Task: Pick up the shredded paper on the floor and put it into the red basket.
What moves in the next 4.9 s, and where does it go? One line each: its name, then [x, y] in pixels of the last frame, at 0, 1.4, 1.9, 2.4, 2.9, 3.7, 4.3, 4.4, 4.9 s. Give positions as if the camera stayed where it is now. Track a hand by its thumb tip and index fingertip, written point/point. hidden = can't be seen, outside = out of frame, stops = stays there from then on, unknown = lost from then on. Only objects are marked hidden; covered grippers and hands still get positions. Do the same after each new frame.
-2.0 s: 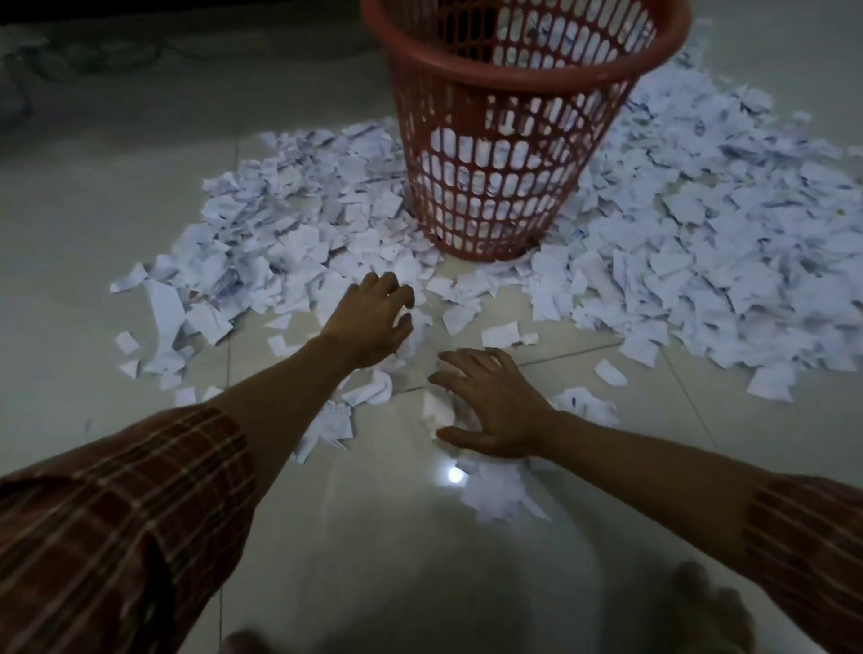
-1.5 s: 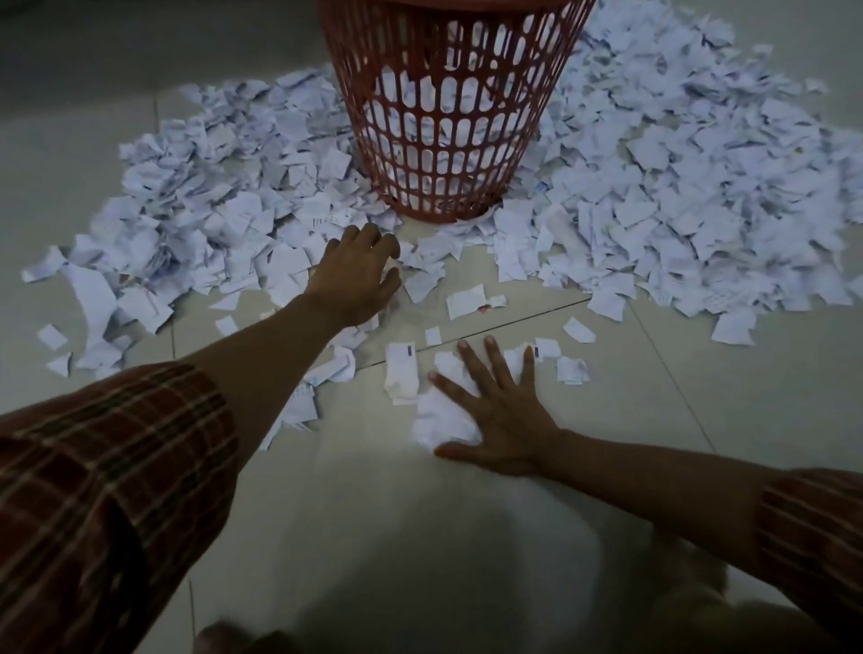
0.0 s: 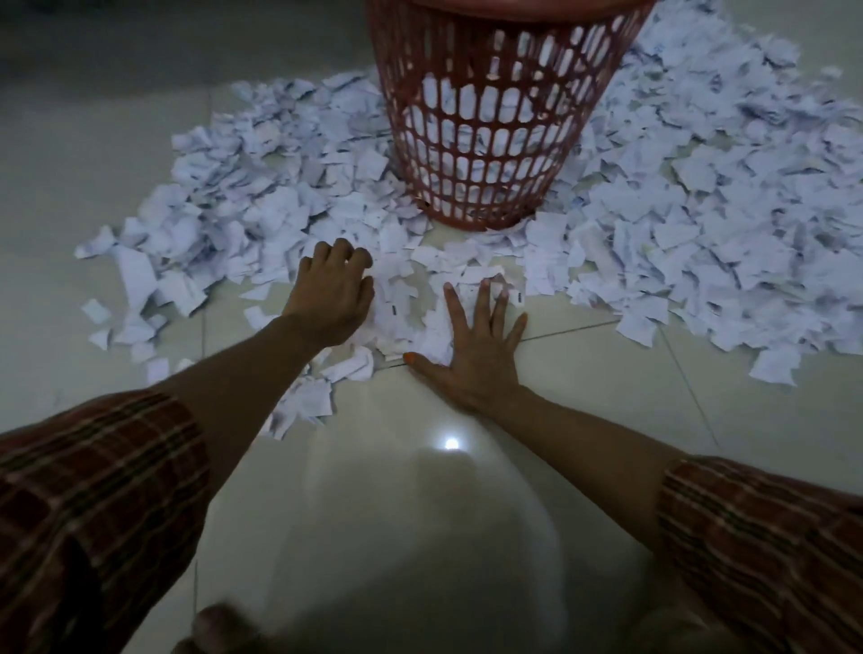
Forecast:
handful of white paper scraps: [452, 321] [393, 317] [394, 301] [333, 129] outside hidden hidden hidden hidden
handful of white paper scraps: [313, 391] [273, 351] [299, 327] [270, 143] outside outside hidden hidden hidden
left hand: [369, 280]/[358, 267] [330, 343]/[296, 315] [299, 329]/[288, 319] [276, 147]/[265, 142] outside outside outside outside [169, 192]/[173, 180]
right hand: [408, 355]/[453, 284] [391, 324]/[394, 310] [390, 309]/[397, 301] [333, 144]/[342, 138] outside outside outside outside [253, 264]/[271, 203]

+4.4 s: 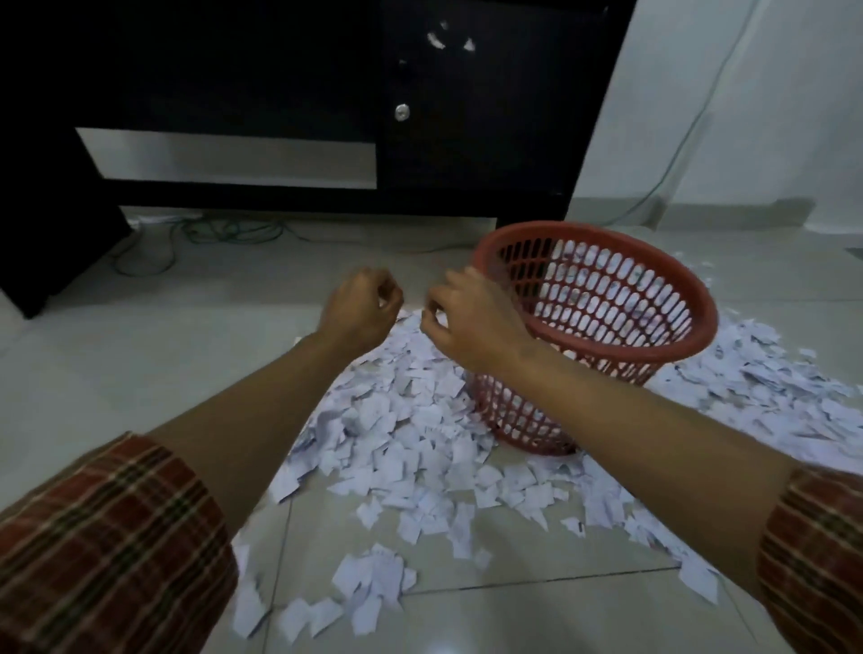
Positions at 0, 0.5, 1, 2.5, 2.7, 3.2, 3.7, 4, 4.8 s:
handful of white paper scraps: hidden [378, 425] [389, 429] [458, 265] [531, 260] hidden hidden hidden hidden
handful of white paper scraps: hidden [296, 434] [324, 405] [407, 240] [467, 231] [559, 250] hidden hidden hidden
left hand: [399, 290]/[394, 300] [312, 404]/[313, 393] [360, 443]/[336, 362] [383, 238]/[394, 231] [441, 224]/[455, 216] [548, 243]/[555, 222] [576, 289]/[570, 228] [514, 255]/[511, 234] [325, 422]/[319, 355]
right hand: [426, 309]/[437, 313] [353, 465]/[372, 410] [390, 453]/[383, 438] [473, 285]/[459, 279] [555, 252]/[540, 250] [608, 313]/[589, 283] [622, 245]/[609, 236] [521, 250]/[515, 244] [327, 455]/[353, 386]

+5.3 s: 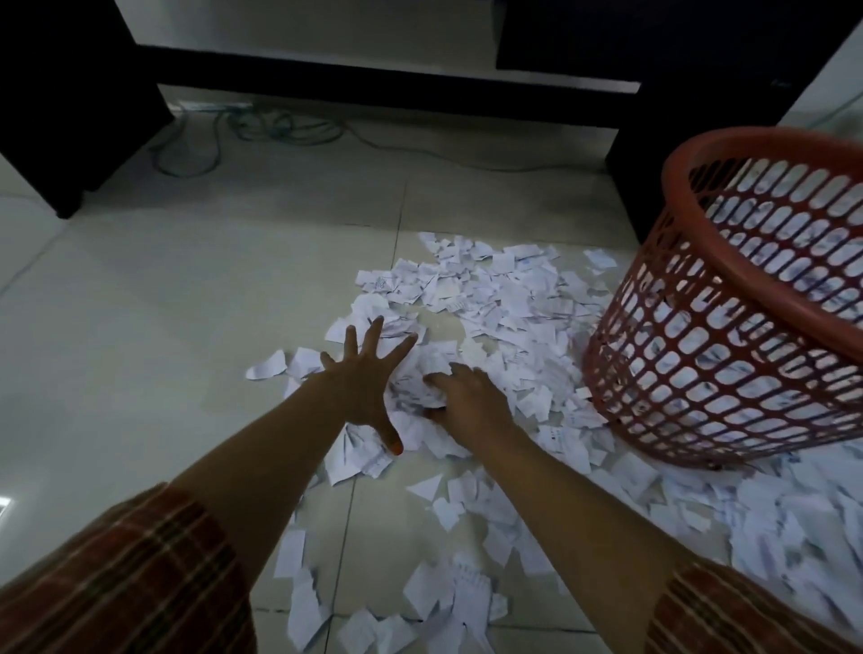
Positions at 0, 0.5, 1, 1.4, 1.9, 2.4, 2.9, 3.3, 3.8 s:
handful of white paper scraps: [429, 384] [465, 401] [509, 353] [584, 255] outside hidden hidden hidden hidden
handful of white paper scraps: [378, 371] [422, 389] [434, 336] [485, 204] [850, 121] outside hidden hidden hidden
left hand: [401, 452]/[412, 332] [417, 427]/[425, 367] [417, 332]/[439, 321] [447, 223]/[483, 183] [818, 160]/[851, 87] outside outside [681, 216]/[673, 199] [446, 418]/[446, 395]
right hand: [423, 406]/[427, 371] [489, 435]/[472, 413] [551, 384]/[511, 350] [627, 327]/[587, 263] outside outside outside [751, 247]/[736, 240] [509, 475]/[547, 409]

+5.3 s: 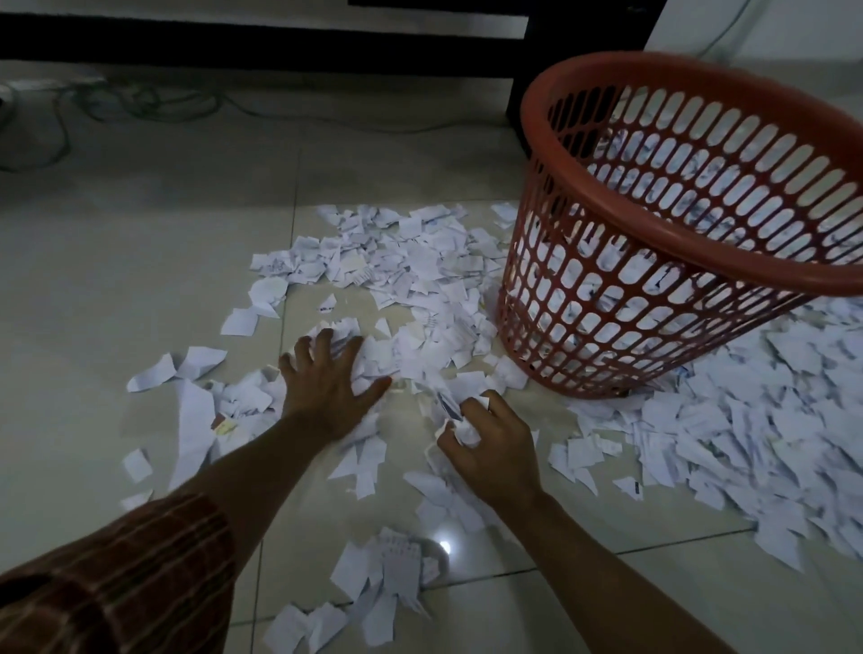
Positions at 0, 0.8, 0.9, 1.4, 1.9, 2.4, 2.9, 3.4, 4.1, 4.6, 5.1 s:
handful of white paper scraps: [461, 415] [467, 365] [477, 327] outside outside hidden hidden hidden hidden hidden hidden
handful of white paper scraps: [337, 361] [374, 334] [372, 309] [498, 48] [852, 8] hidden hidden hidden hidden hidden hidden
handful of white paper scraps: [384, 573] [384, 573] [384, 573] [384, 573] [384, 573] [384, 573] [384, 573] [384, 573] [374, 576] [368, 523] [427, 487]
left hand: [391, 381]/[359, 339] [392, 344]/[379, 320] [400, 320]/[382, 295] [501, 27]/[462, 57] outside [775, 96]/[744, 70] [713, 94]/[718, 99] [483, 262]/[475, 267] [288, 457]/[292, 445] [108, 552]/[7, 562] [268, 471]/[207, 441]
right hand: [453, 408]/[457, 424] [446, 366]/[472, 372] [452, 330]/[471, 336] outside/[737, 2] outside [774, 110]/[748, 134] [775, 68]/[764, 102] [531, 298]/[526, 258] outside/[259, 591] [264, 590]/[272, 510] [353, 520]/[395, 439]

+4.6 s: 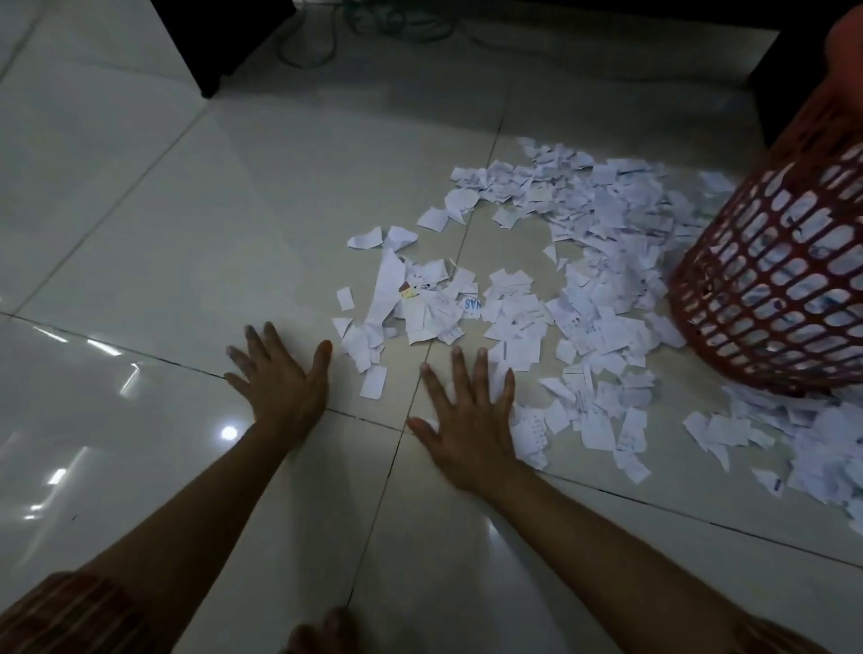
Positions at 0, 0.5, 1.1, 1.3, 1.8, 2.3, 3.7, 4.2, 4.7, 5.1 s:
handful of white paper scraps: [492, 411] [555, 402] [520, 391] [512, 392] [586, 399] [613, 377] hidden hidden hidden hidden
handful of white paper scraps: [411, 303] [420, 296] [478, 322] [470, 338] [530, 331] [534, 336] outside hidden hidden hidden
left hand: [324, 345]/[268, 327] [439, 333]/[396, 298] [440, 314]/[412, 284] [458, 308]/[419, 258] [571, 367]/[564, 296] [548, 342]/[535, 330] outside outside outside [724, 81]/[697, 103]
right hand: [415, 414]/[430, 365] [497, 391]/[546, 346] [455, 414]/[484, 357] [490, 390]/[491, 381] [586, 386]/[590, 393] [606, 370]/[615, 373] outside outside outside [737, 85]/[731, 72]

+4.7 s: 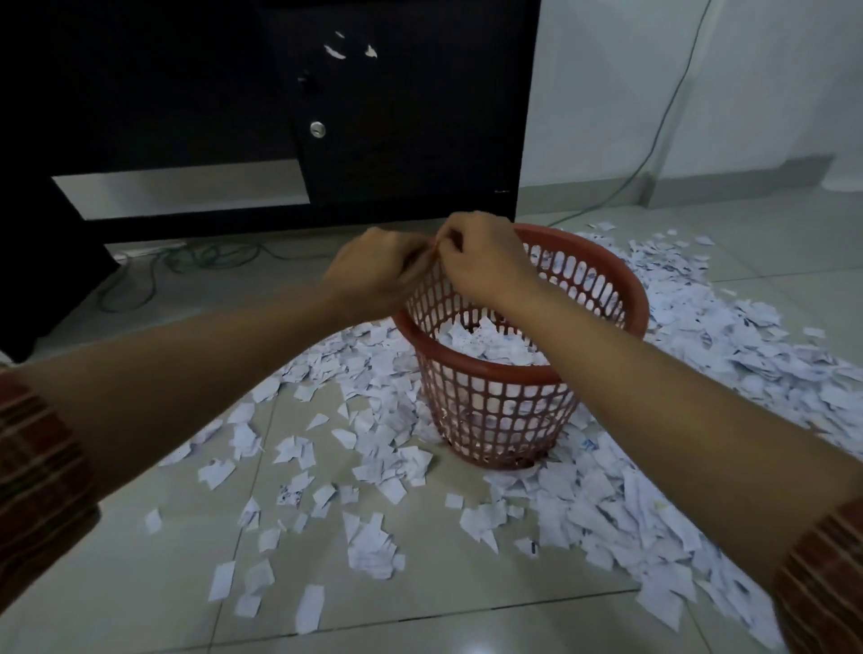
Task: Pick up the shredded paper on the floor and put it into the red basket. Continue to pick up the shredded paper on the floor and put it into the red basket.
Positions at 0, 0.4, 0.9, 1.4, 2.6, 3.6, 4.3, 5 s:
handful of white paper scraps: [372, 547] [372, 547] [372, 547] [353, 498] [316, 497] [374, 467] [380, 459] [334, 340]
handful of white paper scraps: [249, 583] [249, 583] [249, 583] [249, 583] [244, 526] [321, 455] [328, 456] [312, 342]
left hand: [436, 247]/[427, 274] [333, 315]/[332, 325] [294, 452]/[297, 456] [277, 495]/[281, 501] [246, 514]/[243, 497] [368, 465]/[346, 418] [339, 449]/[336, 450] [323, 338]/[313, 356]
right hand: [444, 233]/[436, 246] [315, 331]/[312, 323] [346, 467]/[358, 440] [334, 509]/[352, 470] [308, 500]/[317, 493] [364, 463]/[372, 465] [372, 455]/[377, 458] [339, 334]/[348, 340]

